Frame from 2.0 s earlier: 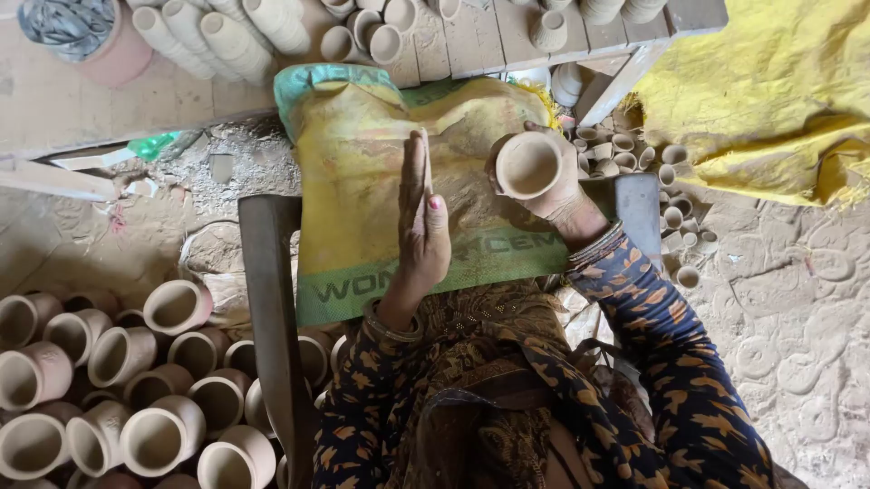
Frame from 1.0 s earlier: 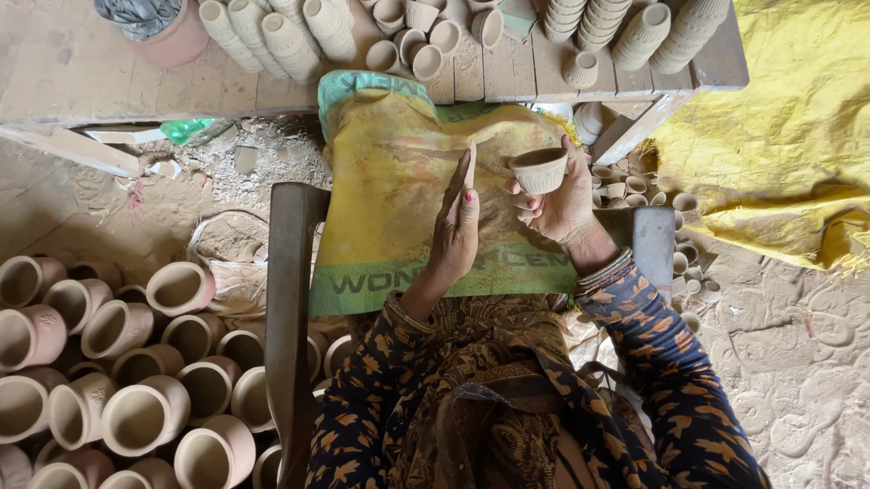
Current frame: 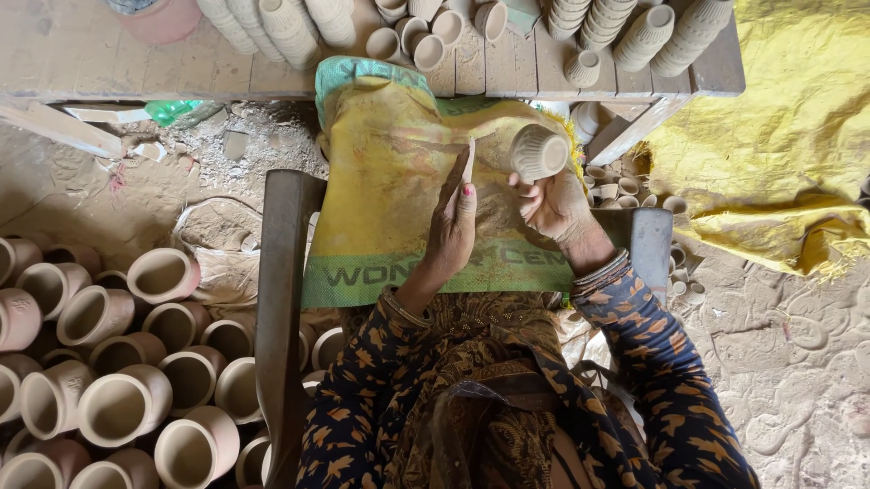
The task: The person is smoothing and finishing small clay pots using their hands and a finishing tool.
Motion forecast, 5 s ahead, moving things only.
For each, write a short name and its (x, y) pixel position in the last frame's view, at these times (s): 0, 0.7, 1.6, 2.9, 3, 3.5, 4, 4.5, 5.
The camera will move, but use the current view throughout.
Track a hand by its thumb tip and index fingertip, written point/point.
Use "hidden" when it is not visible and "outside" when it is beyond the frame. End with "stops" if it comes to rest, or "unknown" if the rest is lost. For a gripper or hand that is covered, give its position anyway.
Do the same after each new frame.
small ribbed clay cup: (538, 152) (534, 177) (499, 192) (519, 170) (517, 170) (502, 191) (503, 178) (506, 179) (495, 193)
pinkish-brown sandpaper piece: (469, 163) (467, 167) (473, 217) hidden hidden (485, 167) (485, 174) (484, 181) (484, 188)
left hand: (466, 187)/(468, 147) (465, 187)/(466, 148) (459, 180)/(475, 151) (518, 200)/(502, 164) (513, 195)/(499, 163) (487, 184)/(477, 153) (493, 194)/(480, 164) (499, 199)/(483, 169) (481, 192)/(481, 198)
right hand: (553, 149)/(520, 157) (579, 142)/(522, 164) (471, 216)/(477, 201) (511, 188)/(512, 180) (513, 186)/(513, 184) (506, 195)/(505, 204) (498, 200)/(494, 194) (505, 195)/(500, 193) (496, 201)/(492, 198)

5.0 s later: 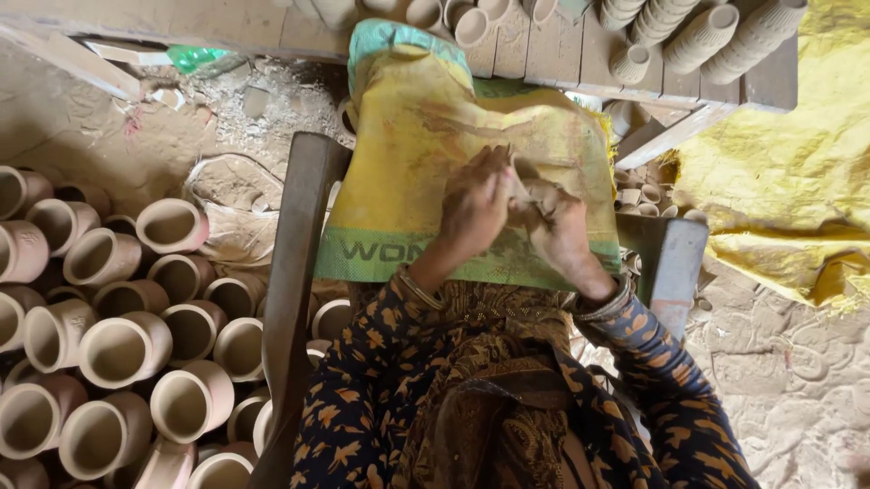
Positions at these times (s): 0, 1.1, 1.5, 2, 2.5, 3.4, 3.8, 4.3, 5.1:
small ribbed clay cup: (523, 183) (544, 167) (513, 174) (507, 185) (497, 219) (479, 224) (547, 147) outside (629, 16)
pinkish-brown sandpaper piece: (511, 177) (501, 209) (472, 182) (480, 165) (488, 153) (471, 139) (463, 133) (443, 28) (426, 50)
left hand: (509, 180)/(506, 187) (484, 183)/(498, 157) (443, 171)/(463, 129) (463, 182)/(481, 130) (489, 170)/(484, 126) (468, 174)/(503, 163) (431, 94)/(465, 76) outside (394, 4)/(428, 10)
right hand: (523, 192)/(520, 189) (597, 145)/(558, 140) (528, 206)/(527, 178) (519, 211)/(521, 188) (494, 231)/(483, 221) (491, 242)/(487, 232) (532, 192)/(534, 188) (549, 157)/(577, 119) (611, 80)/(640, 55)

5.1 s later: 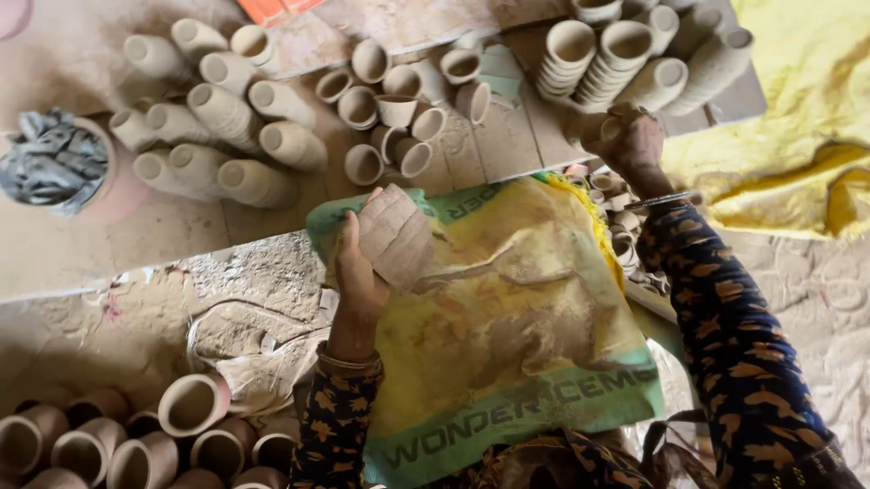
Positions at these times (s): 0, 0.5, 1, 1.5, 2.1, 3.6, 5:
small ribbed clay cup: (602, 132) (600, 136) (617, 143) stops
pinkish-brown sandpaper piece: (396, 238) (388, 244) (487, 267) (482, 259) (485, 241) (314, 367) (308, 342)
small ribbed clay cup: (413, 158) (413, 158) (441, 187) (460, 103) (462, 97) hidden (392, 142)
left hand: (346, 211)/(381, 188) (340, 228)/(373, 200) (487, 294)/(475, 247) (487, 284)/(468, 236) (495, 273)/(475, 228) (296, 375)/(312, 364) (302, 312)/(303, 312)
right hand: (586, 145)/(610, 112) (593, 153)/(620, 121) (458, 210)/(455, 153) (461, 154)/(456, 135) (468, 159)/(464, 131) (482, 212)/(480, 191) unknown

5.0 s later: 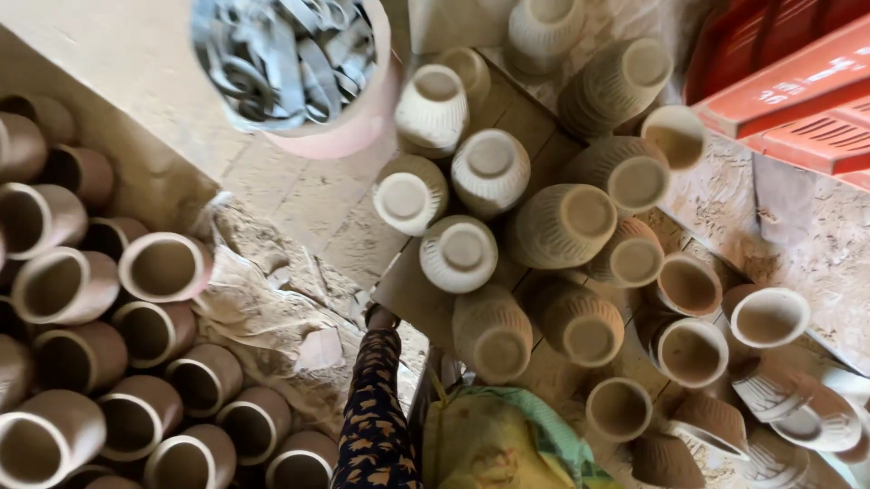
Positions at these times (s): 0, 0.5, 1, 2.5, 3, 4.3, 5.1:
small ribbed clay cup: (666, 460) (666, 460) (666, 460) outside outside outside outside
left hand: (346, 310)/(343, 303) (376, 287)/(372, 283) (352, 250)/(347, 242) outside outside outside outside

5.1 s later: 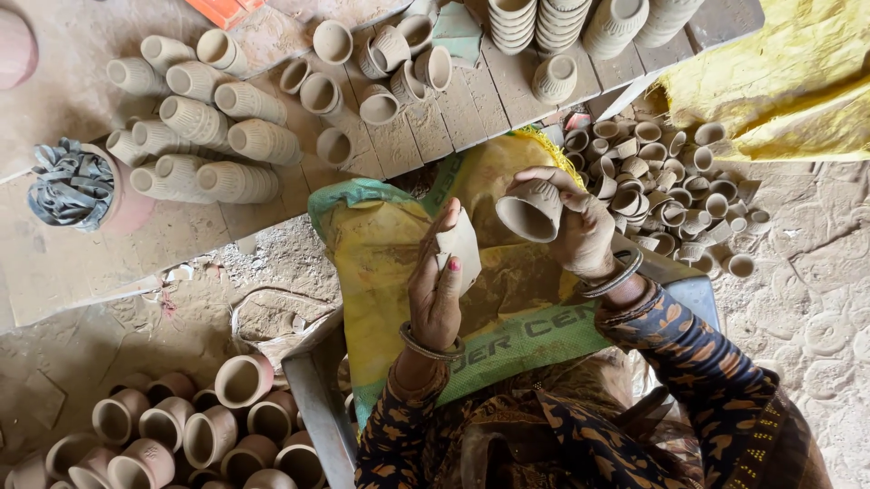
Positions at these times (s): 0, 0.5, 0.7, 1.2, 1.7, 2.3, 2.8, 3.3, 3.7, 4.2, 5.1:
pale sandpaper piece: (459, 253) (531, 228) (533, 252) (503, 237) (464, 221) (418, 202) (451, 204) (481, 205) (503, 205) (494, 196) (498, 190)
small ribbed clay cup: (530, 211) hidden hidden hidden hidden (544, 229) hidden hidden hidden hidden hidden
left hand: (451, 257)/(452, 215) (551, 263)/(504, 179) (553, 291)/(527, 189) (511, 220)/(501, 177) (516, 231)/(509, 192) (411, 194)/(421, 153) (541, 265)/(533, 229) (553, 292)/(551, 246) (506, 199)/(512, 178) (506, 203)/(513, 181) (510, 198)/(518, 177)
right hand: (569, 197)/(521, 177) (545, 195)/(505, 181) (533, 197)/(476, 200) (522, 207)/(520, 203) (524, 228)/(519, 234) (563, 193)/(532, 199) (541, 192)/(564, 179) (519, 233)/(516, 222) (528, 200)/(522, 209) (505, 218)/(505, 213) (524, 224)/(505, 200)

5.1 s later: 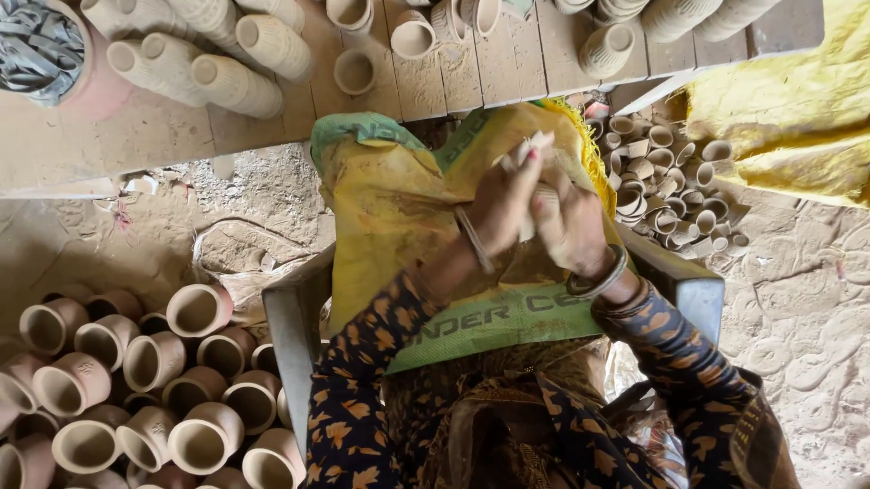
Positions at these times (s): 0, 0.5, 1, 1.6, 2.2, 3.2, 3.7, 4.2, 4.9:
pale sandpaper piece: (530, 156) (529, 180) (496, 209) (526, 180) hidden (500, 194) (510, 175) (486, 134) (455, 191)
small ribbed clay cup: hidden (529, 244) (577, 209) (555, 223) (568, 213) (536, 186) (538, 187) (517, 208) (529, 203)
left hand: (544, 167)/(552, 147) (512, 152)/(548, 157) (482, 182)/(487, 190) (522, 198)/(523, 141) (576, 210)/(571, 160) (468, 177)/(503, 135) (488, 188)/(496, 135) (476, 154)/(476, 93) (402, 168)/(442, 126)
right hand: (550, 199)/(530, 170) (520, 240)/(518, 216) (608, 176)/(556, 178) (566, 194)/(545, 195) (562, 194)/(554, 180) (510, 217)/(541, 156) (515, 219)/(557, 155) (515, 233)/(529, 172) (574, 190)/(510, 169)

